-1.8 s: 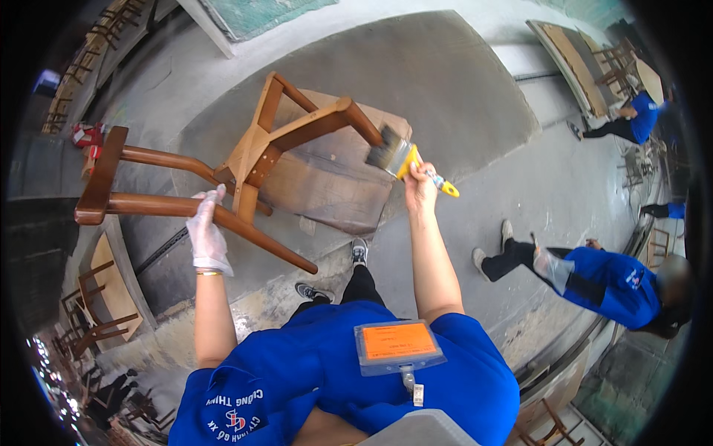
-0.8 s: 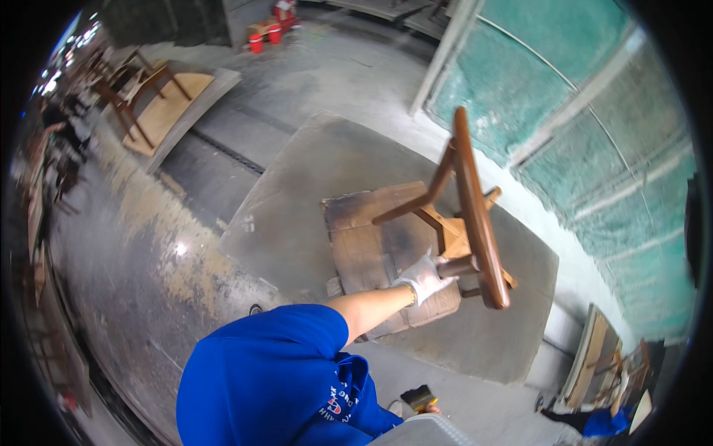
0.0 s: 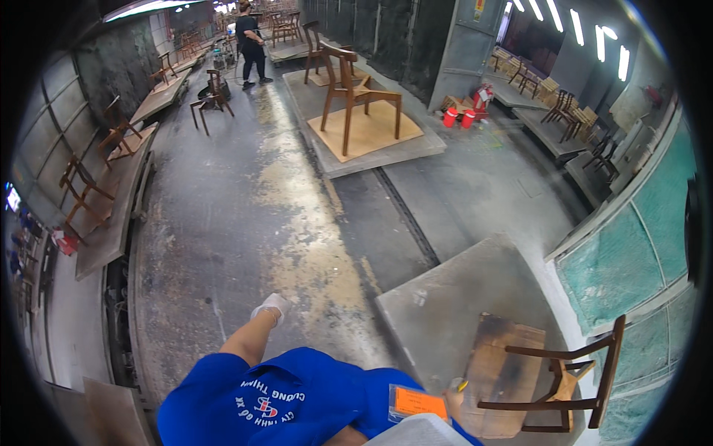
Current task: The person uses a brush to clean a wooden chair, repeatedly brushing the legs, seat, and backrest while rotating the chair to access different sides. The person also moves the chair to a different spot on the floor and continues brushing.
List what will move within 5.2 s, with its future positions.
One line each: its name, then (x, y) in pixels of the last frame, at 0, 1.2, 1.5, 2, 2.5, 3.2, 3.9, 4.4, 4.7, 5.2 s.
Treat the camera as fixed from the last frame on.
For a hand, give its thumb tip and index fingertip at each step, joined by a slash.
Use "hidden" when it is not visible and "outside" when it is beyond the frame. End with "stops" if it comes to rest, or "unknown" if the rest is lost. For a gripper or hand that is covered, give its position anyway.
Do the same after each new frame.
yellow-handled paintbrush: (461, 386) (352, 67) (337, 57) (331, 56) (332, 53) (325, 53) (357, 103) (372, 125) (376, 128) (369, 123)
left hand: (293, 304)/(288, 305) (212, 228)/(211, 235) (195, 203)/(192, 203) (233, 162)/(234, 164) (259, 136)/(260, 137) (280, 127)/(279, 130) (288, 123)/(287, 126) (292, 123)/(292, 125) stops
right hand: (446, 389)/(453, 386) (348, 71)/(348, 66) (333, 61)/(332, 55) (324, 62)/(323, 60) (325, 58)/(324, 57) (320, 59)/(318, 58) (350, 105)/(349, 110) (370, 128)/(372, 131) (374, 130)/(375, 134) (366, 126)/(367, 130)

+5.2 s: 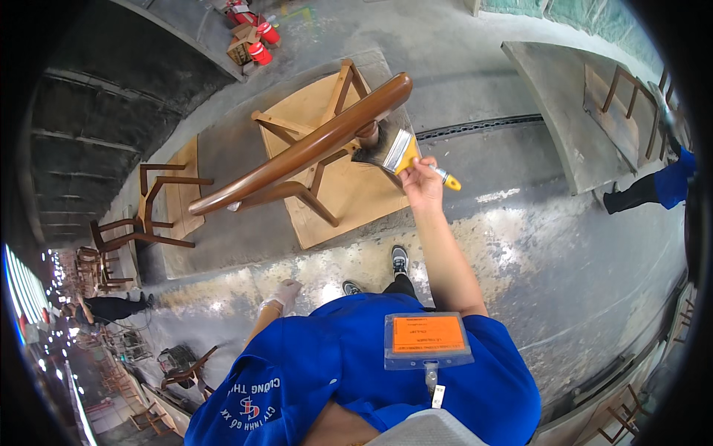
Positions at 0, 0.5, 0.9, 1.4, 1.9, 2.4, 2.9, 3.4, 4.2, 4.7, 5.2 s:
brown wooden chair frame: (321, 143) (321, 143) (321, 143) (321, 143) (321, 143) (332, 136) (316, 144) (282, 136) (290, 108) (296, 97) (299, 89)
yellow-handled paintbrush: (405, 155) (361, 209) (344, 197) (356, 201) (419, 243) (459, 278) (485, 206) (346, 109) (367, 99) (374, 114) (385, 124)
left hand: (299, 287)/(299, 287) (290, 277)/(292, 277) (264, 299)/(263, 301) (267, 279)/(269, 279) (279, 269)/(280, 261) (350, 190)/(336, 182) (315, 188)/(309, 186) (278, 162)/(269, 168) (271, 121)/(275, 117) (268, 101)/(269, 100) (273, 94)/(273, 91)
right hand: (415, 163)/(427, 163) (375, 229)/(392, 229) (354, 205)/(365, 211) (362, 221)/(369, 228) (423, 243)/(432, 242) (467, 282)/(475, 284) (493, 213)/(500, 214) (358, 136)/(363, 145) (381, 118)/(356, 102) (390, 130)/(386, 130) (402, 143)/(394, 142)

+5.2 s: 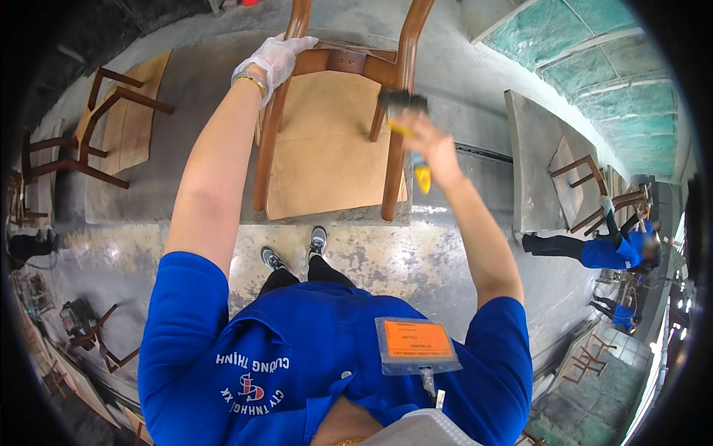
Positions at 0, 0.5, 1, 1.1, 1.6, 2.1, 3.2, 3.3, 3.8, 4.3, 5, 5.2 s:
brown wooden chair frame: (348, 56) (346, 54) (335, 58) (317, 60) (322, 59) (323, 63) (339, 70) (335, 69) (326, 77) (312, 81) (318, 83) (328, 83)
yellow-handled paintbrush: (408, 129) (412, 42) (346, 122) (324, 29) (276, 129) (271, 165) (268, 190) (291, 117) (288, 91) (286, 77) outside (526, 7)
left hand: (313, 45)/(304, 40) (315, 42)/(301, 45) (272, 18)/(306, 43) (262, 21)/(306, 45) (276, 16)/(302, 47) (289, 18)/(318, 53) (296, 40)/(332, 62) (306, 55)/(323, 59) (290, 41)/(323, 81) (282, 43)/(327, 79) (322, 96)/(325, 100) (322, 95)/(324, 99)
right hand: (415, 153)/(410, 150) (423, 65)/(418, 61) (373, 135)/(366, 137) (352, 64)/(347, 64) (292, 138)/(288, 142) (281, 173)/(279, 174) (278, 201)/(274, 201) (302, 129)/(296, 125) (307, 98)/(297, 94) (300, 94)/(298, 94) outside outside

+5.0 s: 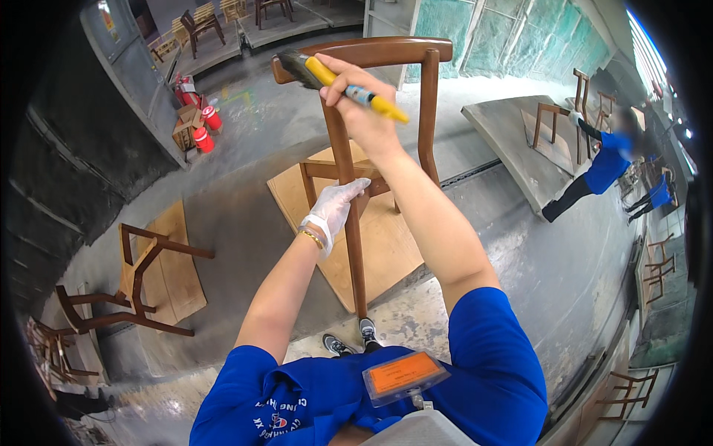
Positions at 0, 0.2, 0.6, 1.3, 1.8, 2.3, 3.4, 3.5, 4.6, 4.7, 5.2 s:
brown wooden chair frame: (368, 173) (375, 169) (377, 167) (372, 167) (369, 167) (375, 164) (381, 167) (381, 167) (393, 159) (394, 160) (406, 158)
yellow-handled paintbrush: (326, 76) (454, 59) (427, 91) (394, 196) (389, 202) (405, 193) (403, 194) (391, 196) (477, 246) (466, 206) (471, 190)
left hand: (367, 183)/(365, 187) (369, 182)/(365, 186) (363, 178)/(365, 189) (351, 179)/(350, 179) (348, 175)/(343, 174) (350, 170)/(344, 169) (361, 174)/(357, 174) (360, 173)/(358, 173) (370, 163)/(363, 161) (371, 163)/(365, 161) (386, 165)/(382, 165)
right hand: (350, 86)/(347, 85) (425, 62)/(426, 61) (417, 97)/(421, 97) (389, 209)/(395, 210) (384, 209)/(393, 209) (403, 204)/(403, 199) (398, 202)/(399, 206) (393, 208)/(394, 211) (470, 243)/(469, 243) (462, 209)/(464, 214) (470, 192)/(474, 198)

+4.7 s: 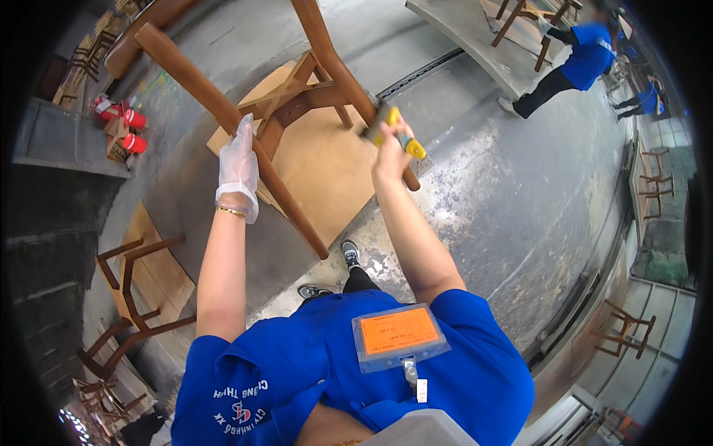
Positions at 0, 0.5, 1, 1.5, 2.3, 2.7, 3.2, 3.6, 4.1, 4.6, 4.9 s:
brown wooden chair frame: (284, 100) (294, 95) (294, 100) (297, 127) (262, 135) (308, 117) (310, 114) (306, 116) (288, 107) (280, 97) (277, 93)
yellow-handled paintbrush: (391, 125) (391, 106) (474, 225) (500, 215) (493, 165) (501, 183) (411, 99) (408, 114) (399, 121) (386, 90) (402, 114)
left hand: (247, 122)/(250, 117) (264, 118)/(268, 114) (274, 107)/(277, 115) (270, 152)/(266, 153) (311, 98)/(305, 107) (384, 84)/(377, 86) (304, 191)/(276, 179) (298, 204)/(282, 202) (269, 187)/(257, 184) (249, 169)/(233, 155) (239, 155)/(227, 145)
right hand: (386, 129)/(390, 135) (392, 107)/(397, 114) (480, 217)/(486, 219) (505, 214)/(510, 212) (493, 166)/(500, 163) (500, 181)/(507, 179) (426, 105)/(433, 107) (422, 118)/(430, 119) (414, 127)/(421, 126) (395, 98)/(406, 98) (404, 100)/(410, 101)

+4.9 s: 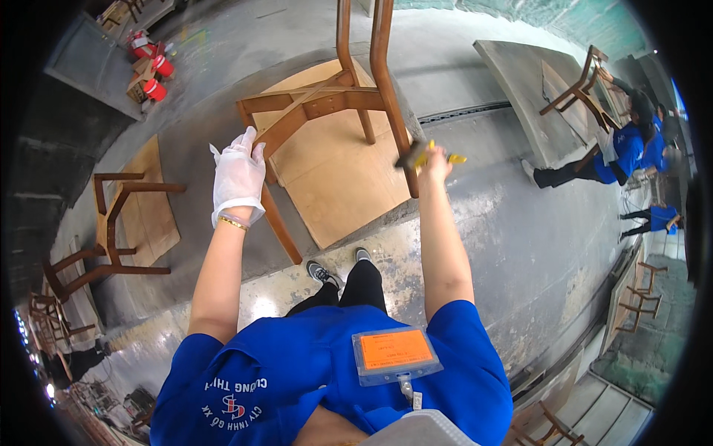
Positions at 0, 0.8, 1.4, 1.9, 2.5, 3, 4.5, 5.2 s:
yellow-handled paintbrush: (423, 157) (410, 80) (410, 131) (384, 71) (353, 104) (313, 123) (290, 193) (314, 253)
left hand: (258, 146)/(251, 132) (252, 130)/(250, 130) (253, 121)/(253, 121) (254, 115)/(252, 117) (259, 124)/(258, 123) (255, 120)/(258, 121) (254, 111)/(272, 122) (253, 108)/(271, 121)
right hand: (430, 145)/(435, 148) (421, 97)/(426, 101) (414, 153)/(408, 149) (403, 94)/(397, 93) (358, 121)/(354, 121) (321, 135)/(327, 139) (306, 220)/(308, 218) (317, 259)/(309, 262)

